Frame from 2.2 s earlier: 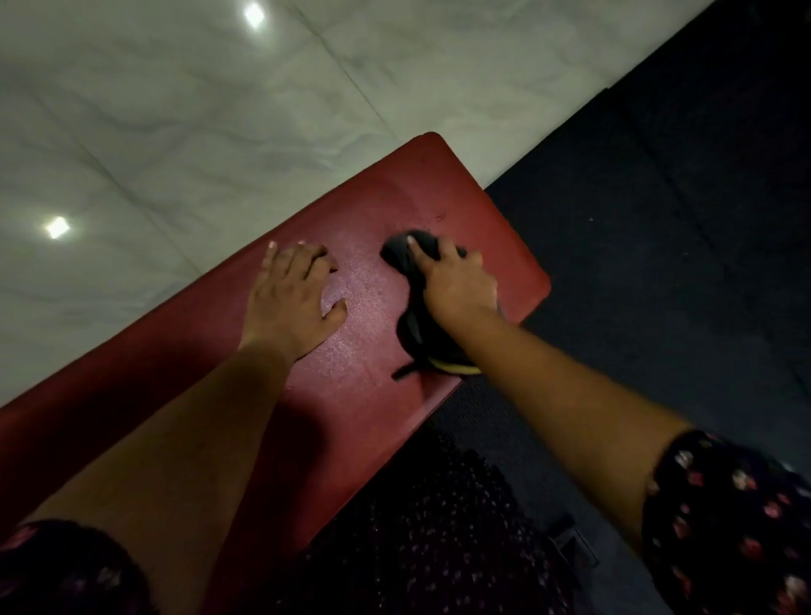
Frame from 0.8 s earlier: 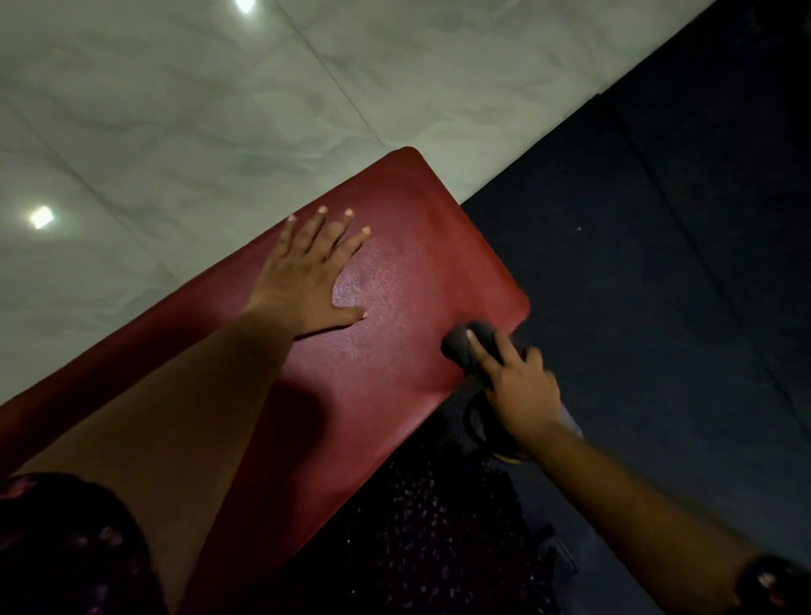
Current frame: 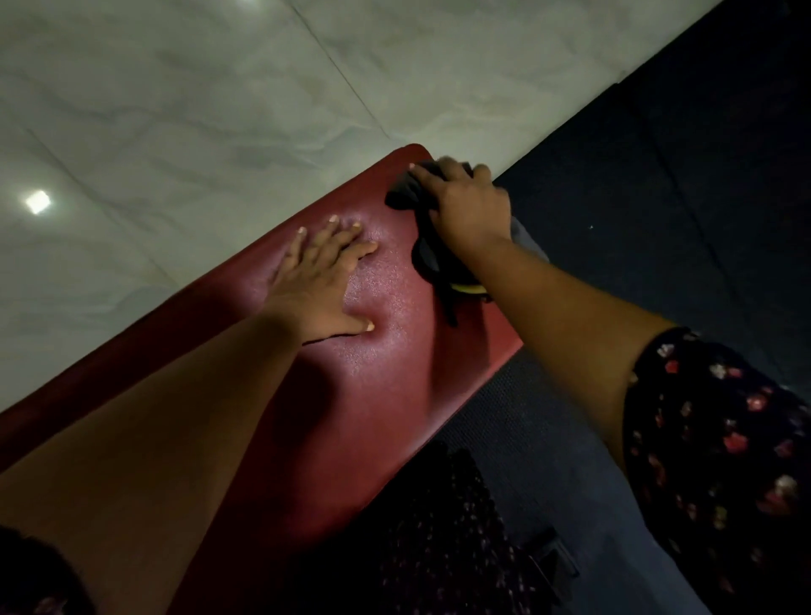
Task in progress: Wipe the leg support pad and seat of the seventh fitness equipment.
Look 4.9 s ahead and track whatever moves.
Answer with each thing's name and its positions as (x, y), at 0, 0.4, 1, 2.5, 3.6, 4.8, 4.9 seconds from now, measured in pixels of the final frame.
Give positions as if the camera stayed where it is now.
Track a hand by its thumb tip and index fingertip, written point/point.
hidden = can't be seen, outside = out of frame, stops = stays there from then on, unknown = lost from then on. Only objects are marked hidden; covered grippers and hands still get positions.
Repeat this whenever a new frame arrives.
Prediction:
dark gray and yellow towel: (433, 243) (454, 273) (466, 414) (473, 406) (346, 559) outside outside
left hand: (373, 323)/(372, 232) (374, 323)/(374, 232) (379, 314)/(375, 242) (379, 412)/(393, 368) (322, 493)/(331, 442) outside outside
right hand: (434, 198)/(413, 156) (460, 250)/(452, 202) (481, 385)/(498, 341) (496, 372)/(523, 339) (361, 522)/(406, 471) outside outside

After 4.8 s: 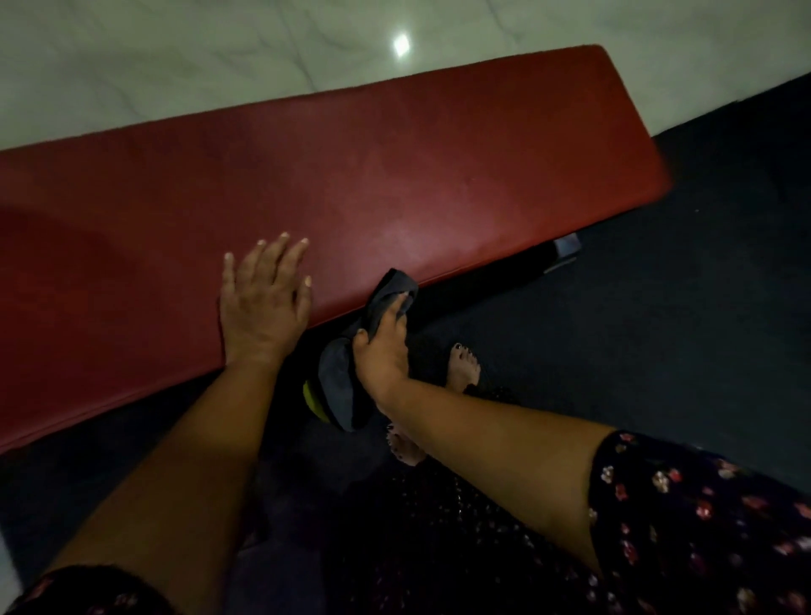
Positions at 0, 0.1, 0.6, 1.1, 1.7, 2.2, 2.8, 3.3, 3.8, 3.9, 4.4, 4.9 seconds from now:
dark gray and yellow towel: (351, 355) (320, 370) (237, 429) (182, 460) (88, 481) (82, 364) outside outside (31, 174) (28, 176) (122, 169) (205, 141)
left hand: (297, 279)/(290, 245) (279, 293)/(271, 256) (136, 380)/(109, 343) (48, 408)/outside outside (79, 411)/(2, 409) (94, 409)/(23, 395) outside (32, 278)/outside (20, 263)/outside (38, 167)/outside (50, 177)/(7, 143)
right hand: (356, 329)/(397, 292) (331, 341)/(374, 300) (240, 393)/(280, 336) (182, 425)/(216, 358) (83, 461)/(2, 433) (126, 351)/(14, 350) outside outside outside outside (97, 156)/(53, 131) (187, 136)/(148, 112)

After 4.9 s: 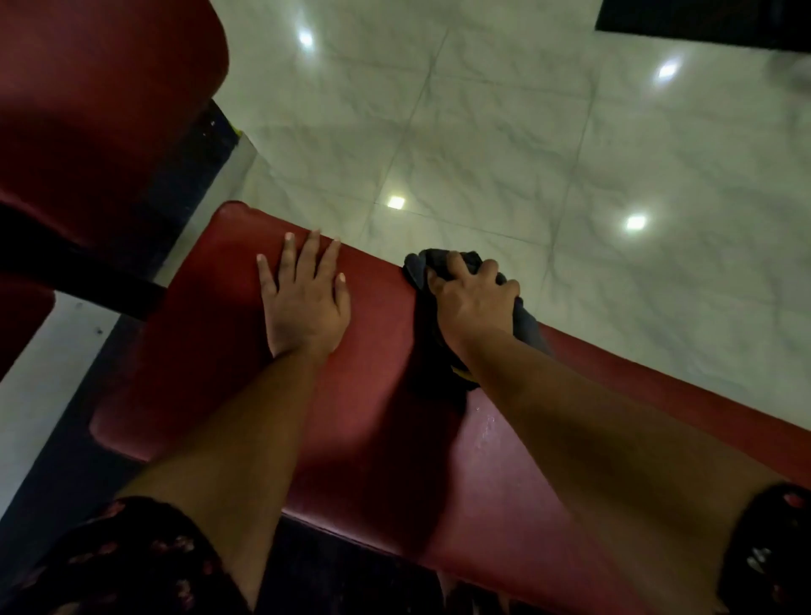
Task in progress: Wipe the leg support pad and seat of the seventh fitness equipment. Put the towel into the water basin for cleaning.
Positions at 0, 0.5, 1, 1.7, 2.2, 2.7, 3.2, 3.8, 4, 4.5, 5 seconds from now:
dark gray and yellow towel: (456, 317) (492, 333) (559, 357) (681, 411) (775, 451) outside outside outside outside outside hidden
left hand: (334, 278)/(330, 239) (403, 298)/(389, 260) (483, 326)/(480, 284) (599, 369)/(588, 328) (689, 403)/(666, 357) (757, 439)/(744, 387) outside outside outside outside unknown
right hand: (447, 306)/(434, 268) (482, 323)/(471, 285) (537, 352)/(531, 309) (659, 399)/(649, 362) (730, 424)/(716, 390) outside outside outside outside outside unknown

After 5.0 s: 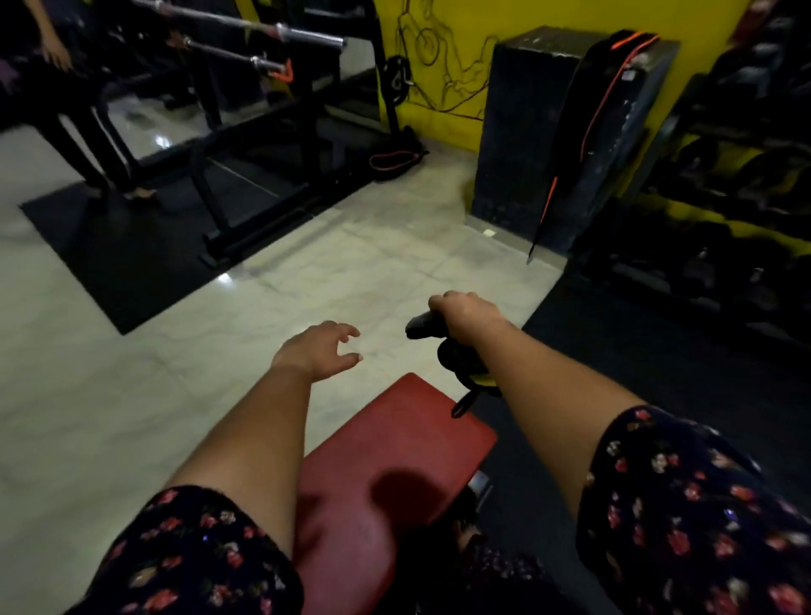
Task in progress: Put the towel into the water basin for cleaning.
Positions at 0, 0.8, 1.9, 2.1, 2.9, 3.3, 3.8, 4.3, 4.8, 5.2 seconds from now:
dark gray and yellow towel: (463, 358) (558, 351) (760, 335) (743, 305) (662, 216) (615, 176) (525, 166) (395, 172) (265, 195) (137, 206)
left hand: (359, 355)/(358, 331) (465, 310)/(467, 283) (686, 265)/(680, 249) (680, 247)/(673, 233) (613, 184)/(606, 175) (571, 159)/(561, 153) (485, 170)/(469, 167) (354, 192)/(337, 191) (220, 226)/(199, 230) (113, 247)/(85, 257)
right hand: (444, 323)/(440, 315) (567, 319)/(555, 296) (789, 296)/(777, 293) (771, 265)/(759, 263) (674, 182)/(665, 184) (615, 146)/(609, 149) (511, 137)/(506, 143) (369, 147)/(368, 154) (234, 173)/(231, 179) (99, 189)/(92, 195)

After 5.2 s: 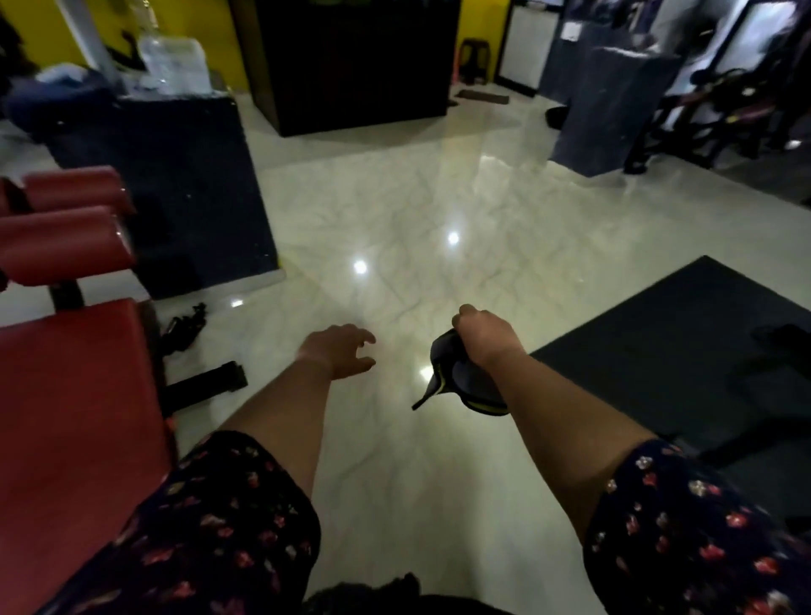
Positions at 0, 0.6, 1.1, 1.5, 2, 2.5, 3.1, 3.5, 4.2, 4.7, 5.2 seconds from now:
dark gray and yellow towel: (461, 374) (371, 243) (336, 195) (326, 144) (285, 105) (251, 57) (231, 6) (220, 1) (215, 3) outside (193, 0)
left hand: (376, 359)/(375, 336) (312, 236)/(309, 225) (294, 194)/(292, 188) (289, 152)/(283, 147) (253, 106)/(253, 100) (243, 41)/(232, 45) (230, 10)/outside outside outside outside outside
right hand: (468, 333)/(464, 327) (371, 204)/(372, 207) (339, 164)/(337, 165) (322, 120)/(320, 122) (289, 83)/(282, 82) (252, 22)/(245, 15) outside outside outside (228, 8)/(225, 10) outside

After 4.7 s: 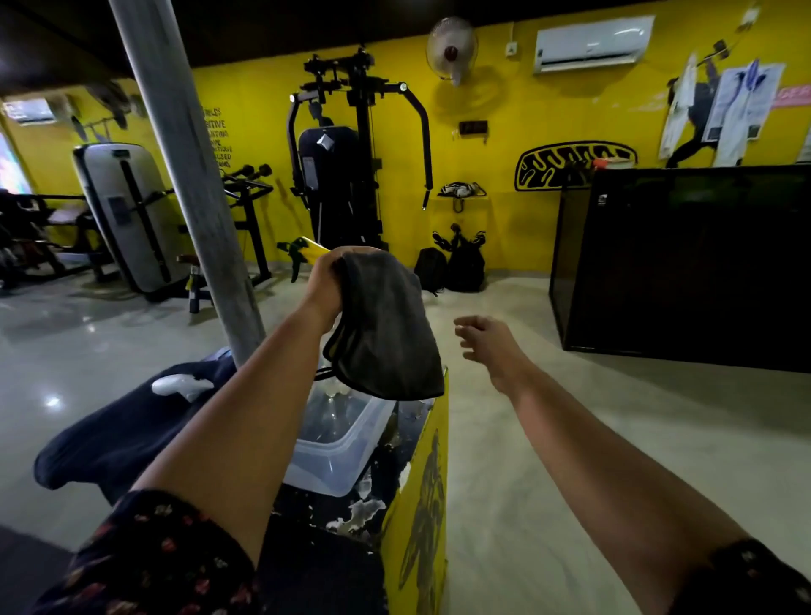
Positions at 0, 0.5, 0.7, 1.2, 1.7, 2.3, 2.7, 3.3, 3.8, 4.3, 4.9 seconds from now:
dark gray and yellow towel: (383, 326) (352, 333) (353, 319) (342, 294) (346, 303) (337, 311) (342, 320) (320, 356) (327, 387) (336, 404) (332, 415)
left hand: (351, 254)/(379, 255) (313, 250)/(337, 255) (300, 256)/(320, 257) (227, 256)/(280, 279) (296, 310)/(288, 289) (276, 284)/(284, 288) (275, 298)/(295, 311) (288, 351)/(256, 318) (295, 387)/(292, 360) (293, 418)/(273, 399) (333, 429)/(315, 415)
right hand: (454, 325)/(448, 325) (416, 298)/(413, 302) (424, 267)/(421, 270) (389, 239)/(389, 214) (394, 303)/(395, 231) (400, 278)/(386, 275) (398, 282)/(380, 277) (352, 337)/(355, 338) (344, 368)/(355, 367) (346, 377)/(343, 378) (357, 411)/(353, 409)

